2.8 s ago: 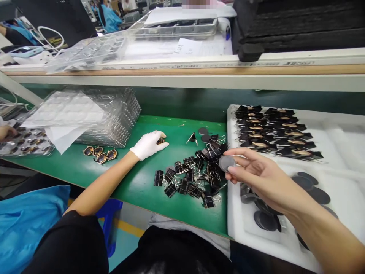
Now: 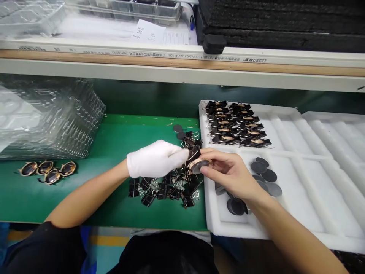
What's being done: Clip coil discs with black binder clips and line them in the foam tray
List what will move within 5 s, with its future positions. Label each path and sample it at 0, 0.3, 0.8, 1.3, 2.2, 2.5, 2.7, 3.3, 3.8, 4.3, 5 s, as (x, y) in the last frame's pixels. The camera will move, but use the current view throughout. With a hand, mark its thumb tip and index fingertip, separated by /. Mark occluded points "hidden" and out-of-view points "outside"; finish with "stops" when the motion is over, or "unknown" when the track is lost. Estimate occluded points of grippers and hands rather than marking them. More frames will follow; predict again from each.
gold-rimmed coil ring: (200, 164) (203, 163) (214, 147) (169, 130) (157, 136) (156, 136) (156, 136) (155, 135) (165, 142) (188, 148) (221, 131)
dark grey disc: (200, 167) (203, 166) (216, 147) (170, 130) (157, 136) (157, 136) (156, 136) (155, 135) (166, 143) (187, 139) (223, 131)
black binder clip: (193, 154) (194, 153) (157, 135) (147, 137) (148, 139) (149, 138) (150, 138) (149, 136) (156, 135) (186, 145) (232, 121)
left hand: (188, 156)/(172, 167) (192, 163)/(169, 164) (161, 135)/(145, 148) (150, 102)/(146, 111) (147, 110)/(146, 115) (147, 109)/(145, 115) (147, 109)/(145, 115) (137, 104)/(146, 113) (150, 112)/(156, 120) unknown
right hand: (200, 170)/(197, 162) (204, 166)/(201, 160) (214, 147)/(212, 144) (169, 132)/(166, 131) (157, 138)/(156, 131) (155, 139)/(155, 132) (155, 139)/(154, 133) (154, 137)/(153, 132) (166, 144)/(165, 134) (191, 150)/(188, 147) (220, 132)/(219, 128)

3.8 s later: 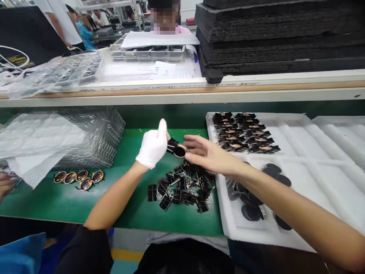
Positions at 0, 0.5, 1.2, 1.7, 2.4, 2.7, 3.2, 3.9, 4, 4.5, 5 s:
gold-rimmed coil ring: (180, 151) (200, 155) (227, 140) (229, 141) (220, 162) (218, 167) (216, 153) (171, 143) (170, 145) (167, 143) (165, 144)
dark grey disc: (180, 151) (198, 147) (229, 140) (230, 142) (224, 148) (222, 150) (218, 154) (171, 143) (170, 145) (167, 143) (165, 144)
black binder clip: (172, 145) (197, 153) (234, 132) (239, 134) (222, 161) (221, 168) (228, 147) (180, 144) (175, 144) (174, 141) (171, 143)
black binder clip: hidden hidden hidden (202, 162) (207, 158) (207, 162) (161, 141) (159, 145) stops
right hand: (181, 152)/(179, 144) (203, 157)/(200, 154) (227, 140)/(226, 137) (229, 141)/(228, 137) (212, 172)/(210, 164) (214, 180)/(211, 172) (216, 151)/(217, 132) (171, 139)/(170, 139) (172, 140)/(171, 141) (170, 148)/(168, 141) (168, 148)/(163, 141)

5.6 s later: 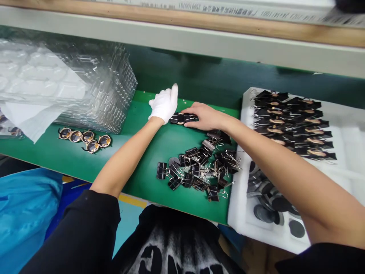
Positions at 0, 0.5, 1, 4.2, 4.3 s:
gold-rimmed coil ring: (182, 119) (204, 121) (268, 148) (356, 112) (356, 112)
dark grey disc: (182, 119) (206, 121) (276, 156) hidden hidden
black binder clip: (190, 118) (215, 126) (288, 154) outside outside
black binder clip: (176, 119) (197, 118) (251, 144) (344, 111) (344, 111)
gold-rimmed coil ring: (104, 142) (104, 142) (104, 142) (152, 151) (159, 144)
dark grey disc: hidden hidden hidden (298, 182) (278, 171)
left hand: (174, 91)/(175, 91) (194, 92)/(188, 110) (214, 103)/(213, 123) (155, 160)/(155, 148) (162, 151)/(160, 139)
right hand: (185, 124)/(179, 115) (221, 113)/(210, 132) (287, 157)/(278, 146) (292, 188)/(292, 174) (279, 176)/(276, 161)

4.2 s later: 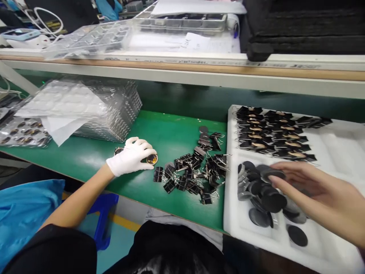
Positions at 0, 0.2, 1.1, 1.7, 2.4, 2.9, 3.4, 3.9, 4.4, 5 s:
gold-rimmed coil ring: (152, 158) (158, 152) (258, 144) (257, 146) (226, 171) (240, 148) (237, 152) (251, 149) (260, 147) (229, 163)
dark grey disc: (274, 175) (251, 164) (257, 146) (253, 147) (224, 175) (238, 149) (235, 154) (248, 151) (255, 149) (227, 166)
black binder clip: hidden hidden hidden (236, 128) (211, 165) (223, 157) (225, 156) (238, 156) (251, 159) hidden
black binder clip: hidden hidden hidden hidden hidden hidden hidden hidden (212, 135) (209, 147)
left hand: (153, 166)/(154, 155) (160, 157)/(158, 147) (224, 129)/(205, 132) (235, 122)/(215, 130) (201, 176)/(187, 166) (204, 164)/(190, 162) (209, 166)/(193, 167) (207, 153)/(199, 157) (209, 130)/(198, 130) (211, 134)/(203, 141)
right hand: (268, 179)/(271, 170) (251, 166)/(250, 157) (254, 143)/(254, 144) (254, 145)/(247, 141) (224, 176)/(220, 171) (240, 148)/(234, 146) (234, 152)/(233, 148) (247, 149)/(244, 144) (257, 145)/(248, 145) (224, 167)/(222, 160)

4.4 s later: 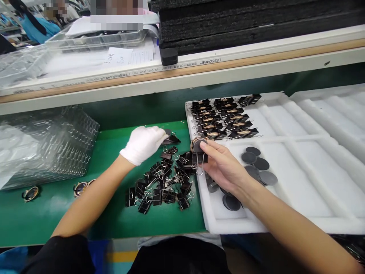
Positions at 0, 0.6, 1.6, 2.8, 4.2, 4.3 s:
gold-rimmed coil ring: (198, 145) (182, 170) (188, 176) (194, 168) (191, 167) (201, 169)
dark grey disc: (200, 146) (180, 172) (185, 180) (193, 169) hidden hidden
black binder clip: (199, 158) hidden (196, 169) (206, 167) (202, 165) (216, 167)
black binder clip: (172, 139) (166, 156) (177, 166) (185, 170) (186, 173) (190, 172)
left hand: (167, 136)/(159, 138) (162, 143)/(159, 151) (175, 174)/(156, 175) (177, 173)/(166, 182) (180, 170)/(168, 182) (178, 170)/(178, 173)
right hand: (198, 143)/(195, 143) (178, 174)/(176, 167) (181, 181)/(178, 177) (187, 177)/(189, 165) (193, 177)/(186, 162) (207, 174)/(200, 168)

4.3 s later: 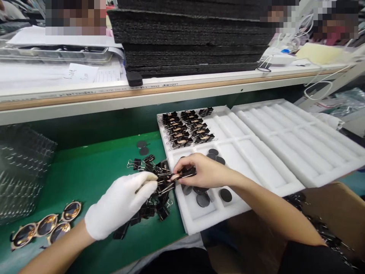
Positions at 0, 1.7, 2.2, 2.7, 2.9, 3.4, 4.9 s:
gold-rimmed coil ring: (175, 177) (207, 119) stops
black binder clip: (187, 172) (211, 117) stops
black binder clip: (165, 181) (203, 121) stops
gold-rimmed coil ring: (72, 211) (72, 211) (72, 211) (84, 203) (111, 187) (154, 173) (159, 177)
dark grey disc: hidden hidden (202, 166) (184, 160) (154, 180) (159, 173) (166, 177)
left hand: (154, 181)/(155, 185) (142, 175)/(144, 172) (56, 222)/(58, 204) (92, 204)/(80, 200) (113, 192)/(107, 181) (150, 180)/(153, 162) (149, 187)/(123, 192)
right hand: (179, 180)/(173, 175) (217, 108)/(216, 106) unknown

